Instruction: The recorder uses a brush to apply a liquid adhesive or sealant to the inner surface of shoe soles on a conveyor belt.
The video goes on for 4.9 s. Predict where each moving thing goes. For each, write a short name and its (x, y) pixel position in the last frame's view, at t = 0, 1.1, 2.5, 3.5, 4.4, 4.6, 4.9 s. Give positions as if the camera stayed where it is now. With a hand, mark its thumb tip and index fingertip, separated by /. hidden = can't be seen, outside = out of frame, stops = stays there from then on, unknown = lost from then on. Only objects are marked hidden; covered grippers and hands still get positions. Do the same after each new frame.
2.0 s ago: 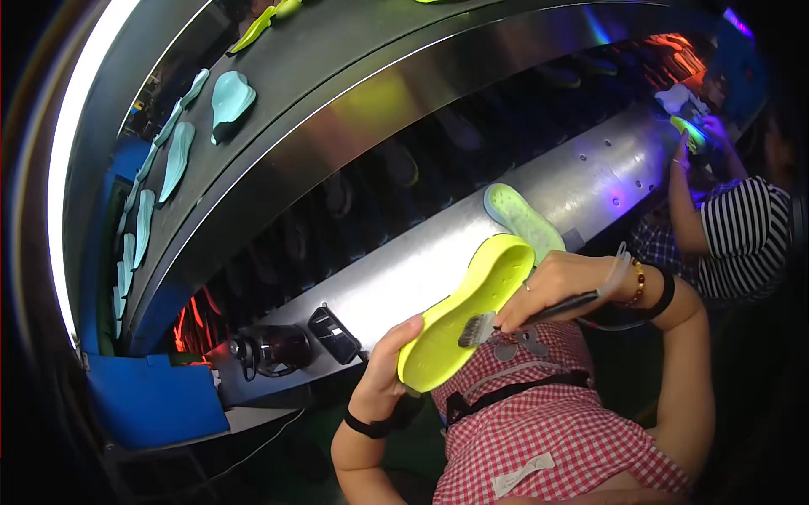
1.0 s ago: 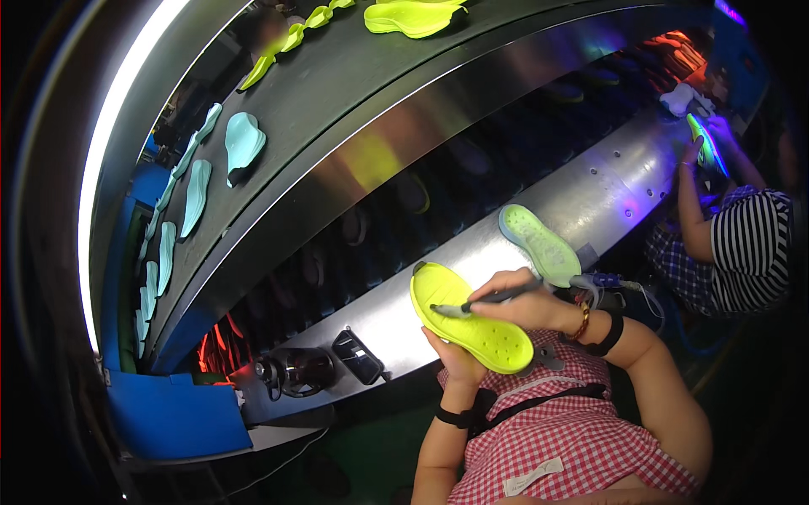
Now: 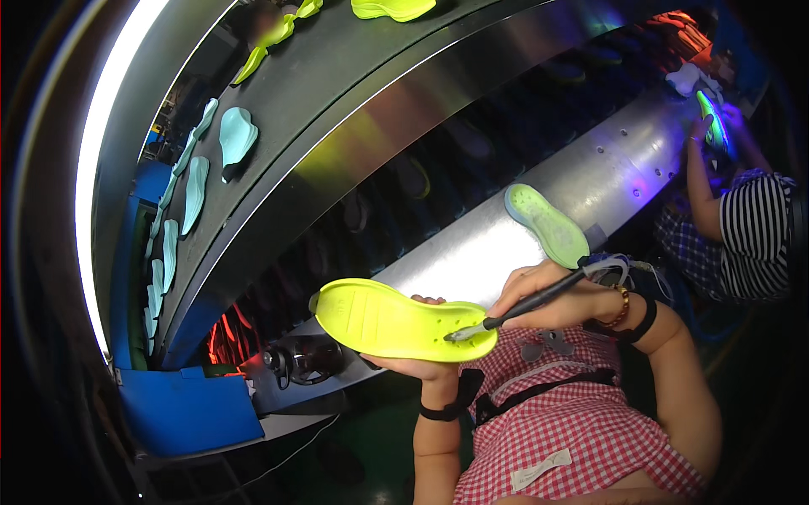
black-handled glue brush: (518, 309) (556, 346) (535, 291) (551, 264) (542, 301) (546, 290) (551, 231)
neon yellow shoe sole: (402, 323) (518, 309) (486, 275) (487, 267) (497, 260) stops
left hand: (360, 352)/(391, 295) (474, 320)/(499, 307) (447, 315)/(475, 292) (455, 305)/(487, 285) (460, 297)/(489, 277) (461, 298)/(490, 277) (465, 297)/(496, 276)
right hand: (510, 328)/(495, 317) (558, 358)/(536, 362) (529, 302)/(518, 295) (545, 276)/(533, 265) (540, 316)/(526, 311) (540, 303)/(530, 295) (543, 239)/(539, 231)

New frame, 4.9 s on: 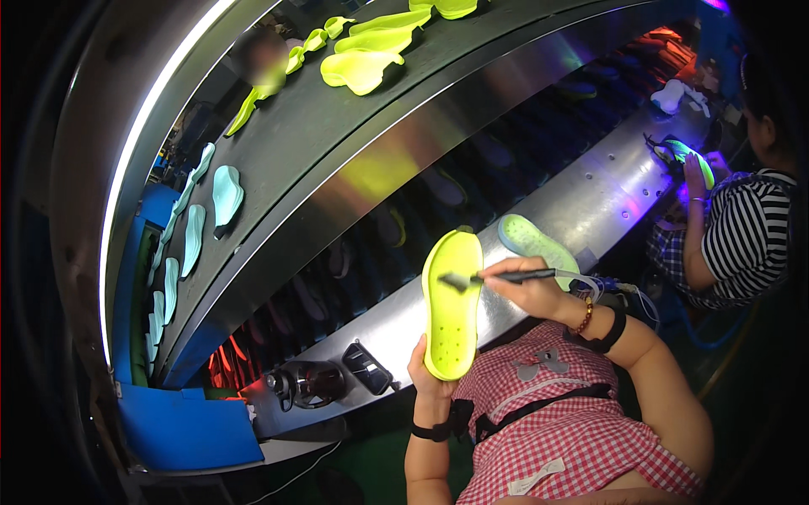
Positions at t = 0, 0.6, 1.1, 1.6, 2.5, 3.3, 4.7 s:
black-handled glue brush: (499, 276) (575, 252) (557, 247) (549, 246) (568, 229) (472, 288) (496, 306)
neon yellow shoe sole: (451, 303) (356, 273) (271, 144) stops
neon yellow shoe sole: (359, 69) (359, 69) (359, 69) (345, 74) (404, 112) (467, 343) (467, 336)
left hand: (422, 336)/(450, 317) (317, 334)/(353, 288) (409, 76)/(361, 55) (364, 90)/(360, 86) (395, 171)/(399, 144) (398, 334)/(432, 301) (394, 335)/(424, 293)
right hand: (491, 284)/(487, 277) (584, 246)/(577, 240) (562, 245)/(554, 243) (553, 246)/(546, 242) (570, 234)/(564, 220) (468, 300)/(460, 291) (491, 324)/(479, 316)

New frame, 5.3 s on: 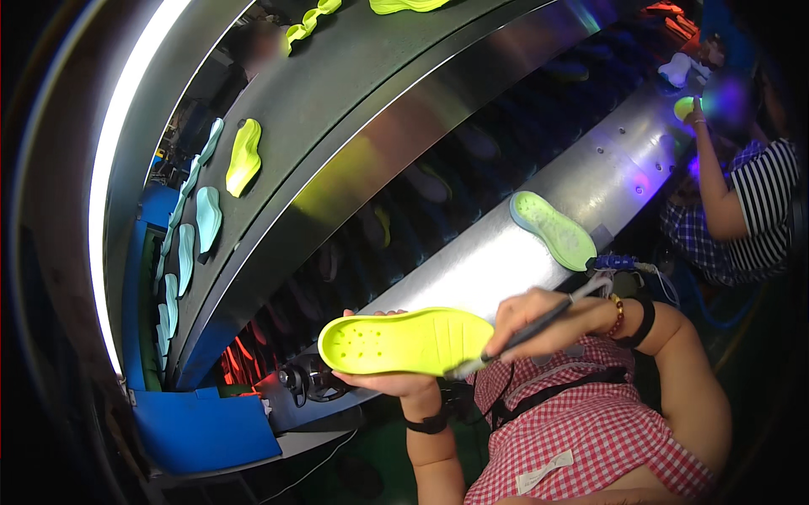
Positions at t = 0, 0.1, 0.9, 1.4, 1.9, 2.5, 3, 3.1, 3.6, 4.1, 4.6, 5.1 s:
black-handled glue brush: (514, 340) (530, 334) (507, 355) (509, 335) (527, 344) (530, 346) (559, 315) (524, 299) (491, 311) (507, 320) (520, 312) (525, 319)
neon yellow shoe sole: (408, 342) (407, 343) (401, 287) (399, 282) (473, 281) (456, 340) (447, 333) (463, 312) (469, 304) (452, 314) (406, 319) (419, 272)
left hand: (336, 367)/(346, 312) (332, 367)/(344, 311) (377, 344)/(398, 298) (379, 342)/(399, 294) (421, 310)/(451, 285) (414, 354)/(440, 342) (428, 338)/(441, 307) (429, 313)/(468, 288) (421, 310)/(449, 278) (394, 326)/(424, 283) (357, 346)/(385, 288) (399, 330)/(435, 281)
right hand: (508, 356)/(493, 351) (520, 360)/(505, 358) (494, 371)/(479, 360) (496, 346)/(479, 334) (529, 357)/(510, 359) (529, 348)/(505, 356) (551, 338)/(530, 325) (525, 318)/(509, 305) (492, 318)/(481, 308) (500, 336)/(483, 327) (517, 324)/(500, 320) (520, 337)/(502, 330)

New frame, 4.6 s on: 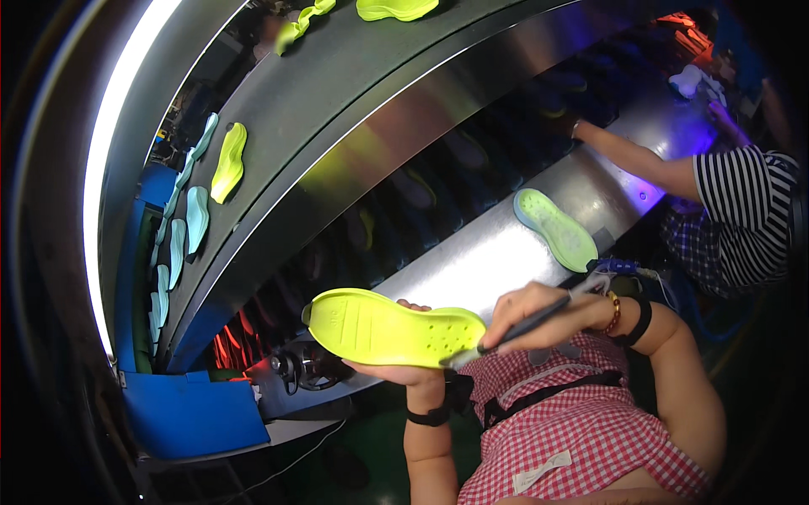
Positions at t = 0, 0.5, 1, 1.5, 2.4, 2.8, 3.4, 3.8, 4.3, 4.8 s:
black-handled glue brush: (511, 333) (515, 342) (544, 330) (567, 304) (514, 306) (518, 294) (492, 327) (534, 238) (607, 227) (610, 230)
neon yellow shoe sole: (396, 331) (410, 285) (506, 302) (487, 321) (476, 277) (470, 267) (462, 271) (471, 268) (420, 277) (295, 127)
left hand: (346, 355)/(375, 299) (386, 343)/(426, 295) (454, 325)/(486, 311) (419, 351)/(457, 332) (420, 318)/(454, 296) (423, 315)/(452, 290) (434, 311)/(455, 292) (429, 313)/(461, 291) (353, 342)/(393, 301) (267, 179)/(293, 136)
right hand: (506, 345)/(489, 340) (507, 360)/(490, 352) (550, 354)/(529, 356) (573, 334)/(554, 335) (508, 319)/(495, 306) (513, 302)/(504, 289) (490, 341)/(483, 309) (539, 236)/(519, 240) (637, 204)/(614, 216) (639, 205)/(620, 218)

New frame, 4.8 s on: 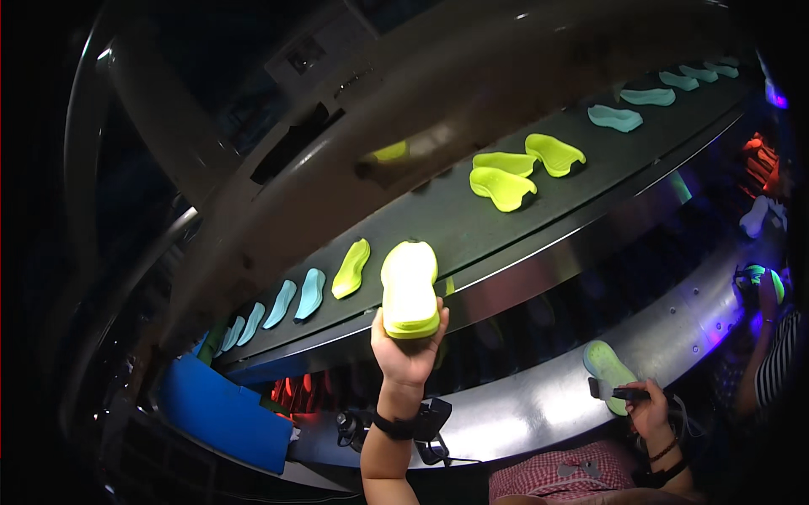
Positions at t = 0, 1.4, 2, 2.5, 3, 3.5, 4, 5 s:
black-handled glue brush: (619, 393) (617, 388) (622, 369) (613, 369) (621, 372) (611, 370) (617, 382) (564, 409)
neon yellow shoe sole: (410, 289) hidden hidden (388, 247) stops
neon yellow shoe sole: (502, 188) (491, 184) hidden hidden hidden hidden (549, 401) (530, 396)
left hand: (380, 300)/(405, 278) (509, 211)/(485, 201) unknown
right hand: (650, 374)/(630, 384) (619, 385)/(611, 379) (621, 365)/(612, 359) (615, 367)/(606, 362) (623, 371)/(615, 366) (612, 369)/(604, 363) (600, 388)/(593, 378) (555, 418)/(550, 409)

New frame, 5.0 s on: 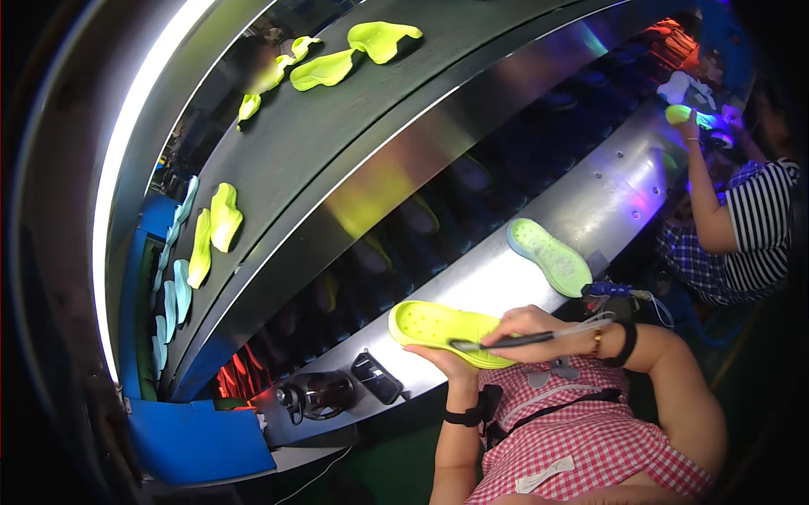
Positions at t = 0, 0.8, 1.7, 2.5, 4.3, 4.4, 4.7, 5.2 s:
black-handled glue brush: (503, 342) (515, 351) (528, 327) (525, 337) (542, 306) (541, 305) (508, 318) (524, 324)
neon yellow shoe sole: (455, 335) (445, 344) (413, 348) (431, 291) (502, 330) (501, 330) (495, 329) (482, 329)
left hand: (406, 349)/(433, 309) (389, 361)/(421, 311) (344, 371)/(378, 307) (410, 346)/(430, 306) (459, 329)/(502, 309) (461, 329)/(502, 309) (454, 333)/(485, 308) (434, 338)/(465, 300)
right hand: (497, 356)/(486, 347) (506, 366)/(491, 355) (524, 344)/(510, 337) (514, 354)/(498, 345) (534, 319)/(527, 311) (531, 316)/(525, 309) (503, 330)/(499, 319) (516, 341)/(505, 330)

